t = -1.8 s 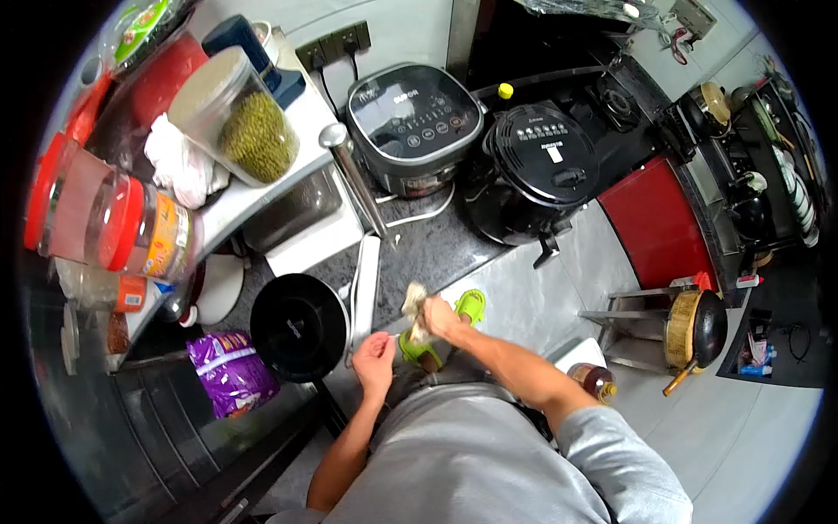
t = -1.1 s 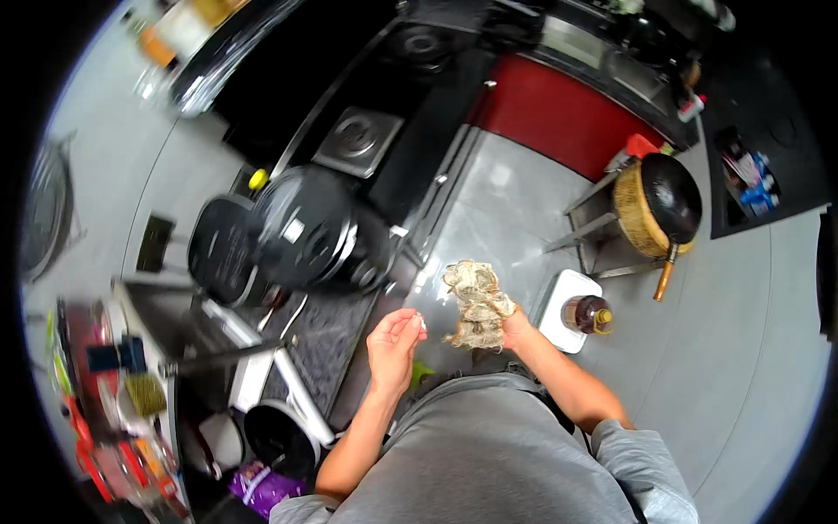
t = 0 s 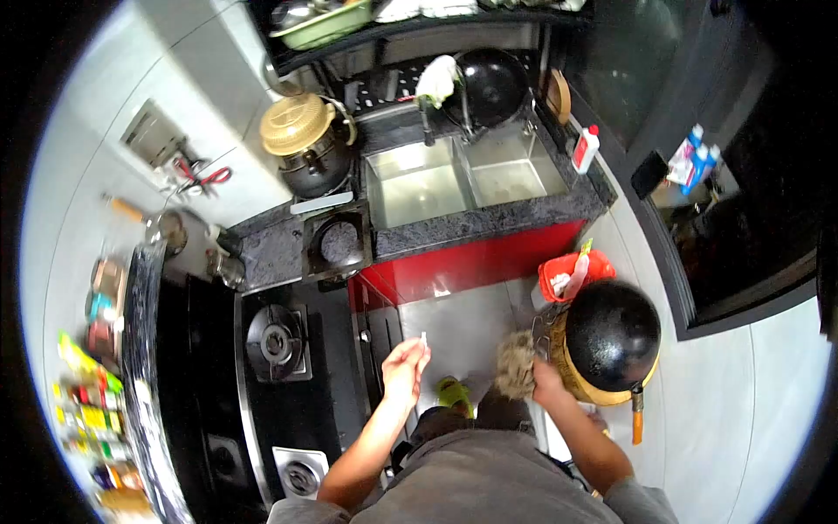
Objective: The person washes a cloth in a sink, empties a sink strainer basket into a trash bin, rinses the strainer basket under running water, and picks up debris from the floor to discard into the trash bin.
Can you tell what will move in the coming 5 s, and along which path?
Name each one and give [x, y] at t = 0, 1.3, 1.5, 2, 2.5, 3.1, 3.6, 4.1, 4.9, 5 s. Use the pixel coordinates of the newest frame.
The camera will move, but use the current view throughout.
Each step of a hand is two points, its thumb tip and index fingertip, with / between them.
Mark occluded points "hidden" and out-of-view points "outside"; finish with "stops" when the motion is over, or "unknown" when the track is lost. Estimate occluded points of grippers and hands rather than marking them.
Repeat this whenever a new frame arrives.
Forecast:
stained beige dishcloth: [516, 364] [511, 187] [512, 188] [503, 202] [511, 182] [505, 173] [508, 193] [508, 168] [507, 168] [508, 175]
left hand: [418, 346]/[419, 342] [514, 188]/[510, 177] [506, 199]/[502, 195] [484, 216]/[481, 210] [501, 165]/[500, 166] [502, 173]/[498, 175] [504, 182]/[500, 184] [508, 165]/[508, 170] [505, 161]/[516, 165] [504, 171]/[511, 177]
right hand: [527, 355]/[514, 354] [517, 196]/[518, 191] [519, 181]/[524, 185] [519, 217]/[524, 217] [524, 193]/[526, 194] [517, 167]/[518, 170] [509, 200]/[510, 199] [512, 173]/[512, 173] [506, 164]/[511, 165] [515, 165]/[519, 166]

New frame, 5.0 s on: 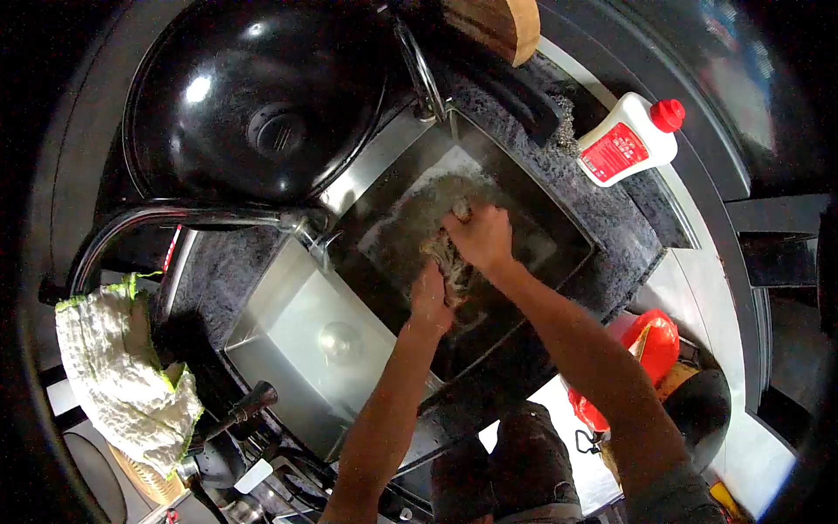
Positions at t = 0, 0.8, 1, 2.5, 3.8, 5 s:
stained beige dishcloth: [449, 255] [468, 242] [446, 233] [443, 263] [358, 352] [356, 362]
round gray sink stopper: hidden hidden hidden hidden [453, 250] [375, 343]
left hand: [435, 249]/[455, 242] [464, 250]/[451, 230] [416, 230]/[416, 213] [430, 280]/[433, 255] [369, 363]/[360, 352] [353, 370]/[345, 366]
right hand: [452, 224]/[462, 218] [475, 250]/[467, 219] [455, 252]/[454, 234] [452, 277]/[457, 269] [452, 251]/[447, 245] [381, 356]/[387, 346]

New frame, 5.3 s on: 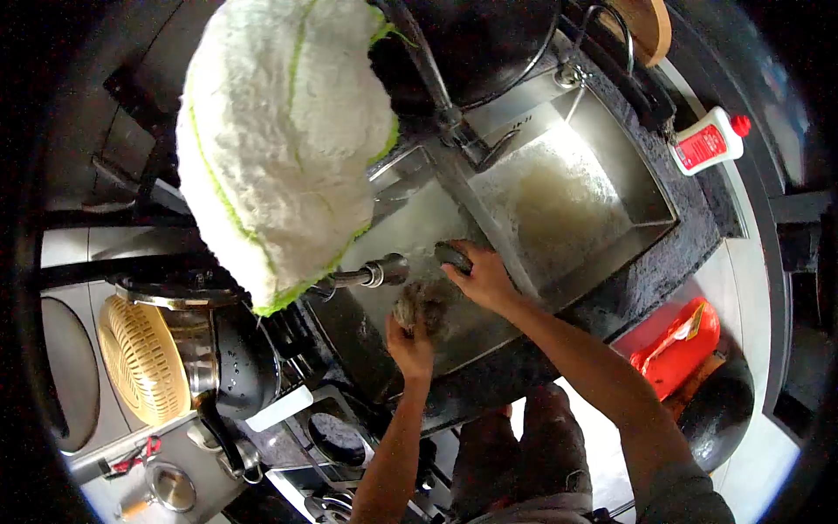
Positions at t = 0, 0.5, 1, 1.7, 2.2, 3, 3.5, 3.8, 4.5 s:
stained beige dishcloth: [419, 308] [427, 295] [419, 293] [429, 287] [430, 299] [566, 169] [595, 216] [569, 192] [554, 233]
round gray sink stopper: [453, 257] [462, 271] [474, 288] [702, 218] stops
left hand: [417, 312]/[407, 304] [436, 314]/[423, 299] [425, 313]/[409, 298] [422, 304]/[414, 293] [412, 319]/[403, 304] [570, 165]/[573, 155] [628, 236]/[618, 237] [580, 213]/[574, 201] [577, 248]/[529, 219]
right hand: [445, 271]/[452, 253] [462, 279]/[462, 256] [486, 298]/[469, 276] [706, 217]/[717, 223] [524, 325]/[526, 265] [564, 207]/[583, 156] [606, 206]/[585, 181] [587, 201]/[584, 198] [594, 236]/[587, 212]

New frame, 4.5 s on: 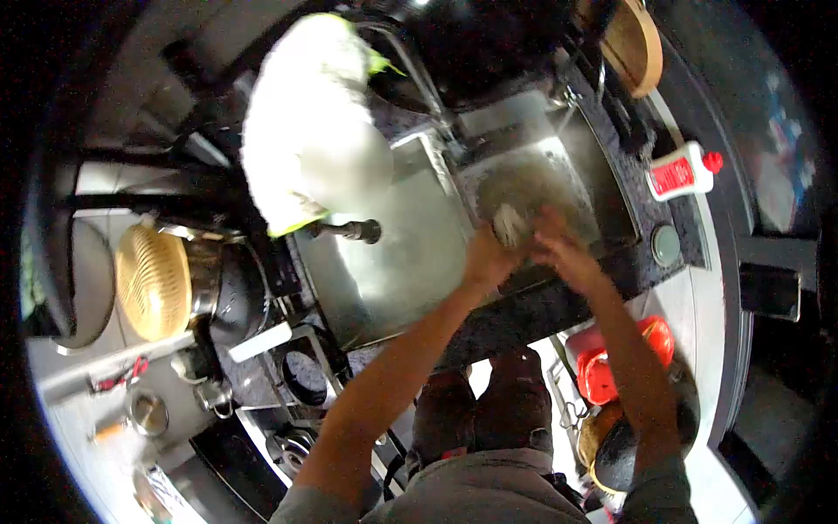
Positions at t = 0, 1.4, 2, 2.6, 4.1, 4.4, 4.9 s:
stained beige dishcloth: [511, 227] [370, 371] [392, 363] [395, 370] [326, 401] [328, 420] [391, 411]
left hand: [529, 243]/[493, 212] [344, 430]/[350, 404] [335, 414]/[338, 398] [325, 401]/[330, 380] [289, 433]/[311, 427] [274, 440]/[292, 437] [372, 465]/[336, 429]
right hand: [542, 234]/[544, 214] [364, 426]/[362, 392] [417, 381]/[412, 360] [370, 388]/[346, 378] [453, 372]/[444, 344] [444, 368]/[450, 358] [354, 447]/[359, 437]

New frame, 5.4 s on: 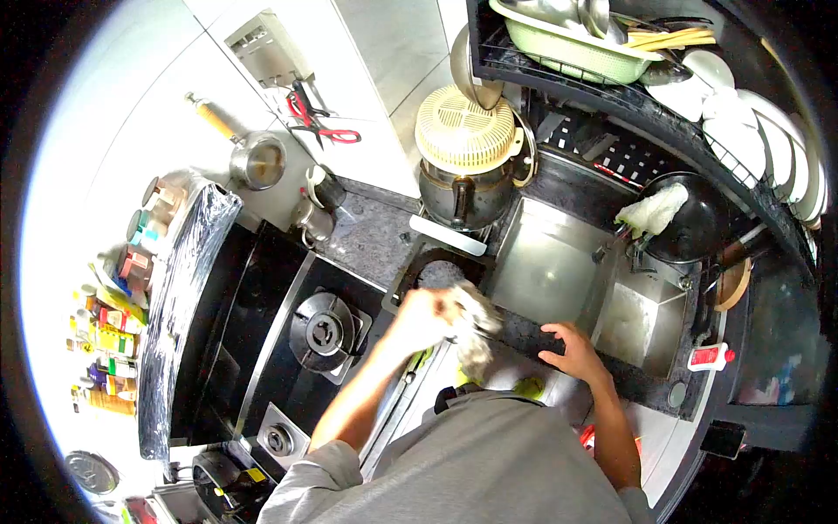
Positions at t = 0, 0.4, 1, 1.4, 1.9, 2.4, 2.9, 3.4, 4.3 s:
stained beige dishcloth: [471, 327] [348, 209] [384, 236] stops
flexible faucet with spray head: [605, 249] [605, 249] [605, 249] [605, 249] [640, 269] [679, 301] [685, 303] [683, 296] [712, 297]
left hand: [450, 316]/[453, 317] [332, 193]/[335, 192] [494, 288]/[500, 281] [587, 274]/[585, 247] [635, 277]/[637, 270] [672, 313]/[679, 306] [650, 325]/[652, 312] [592, 338]/[589, 332] [577, 342]/[577, 329]
right hand: [544, 353]/[547, 328] [561, 366]/[565, 349] [601, 371]/[606, 358] [640, 296]/[658, 270] [640, 301]/[649, 290] [670, 305]/[670, 297] [668, 309]/[673, 309] [675, 301]/[674, 302] [699, 300]/[701, 299]

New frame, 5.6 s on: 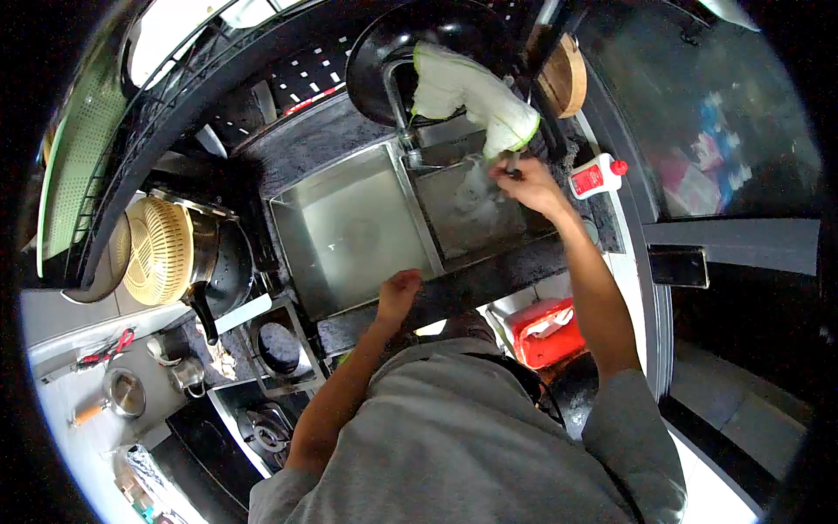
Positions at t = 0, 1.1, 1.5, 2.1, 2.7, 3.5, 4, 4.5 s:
flexible faucet with spray head: [511, 170] [499, 172] [498, 170] [498, 170] [498, 170] [527, 173] [492, 188] [497, 155]
left hand: [417, 280]/[419, 272] [463, 214]/[469, 212] [502, 195]/[497, 179] [500, 193]/[493, 184] [420, 204]/[428, 202] [353, 269]/[363, 267] stops
right hand: [499, 175]/[498, 170] [477, 175]/[477, 167] [508, 173]/[494, 163] [495, 179]/[490, 171] [498, 186]/[514, 174] [516, 175]/[534, 167] [487, 187]/[485, 184] [491, 151]/[495, 150]

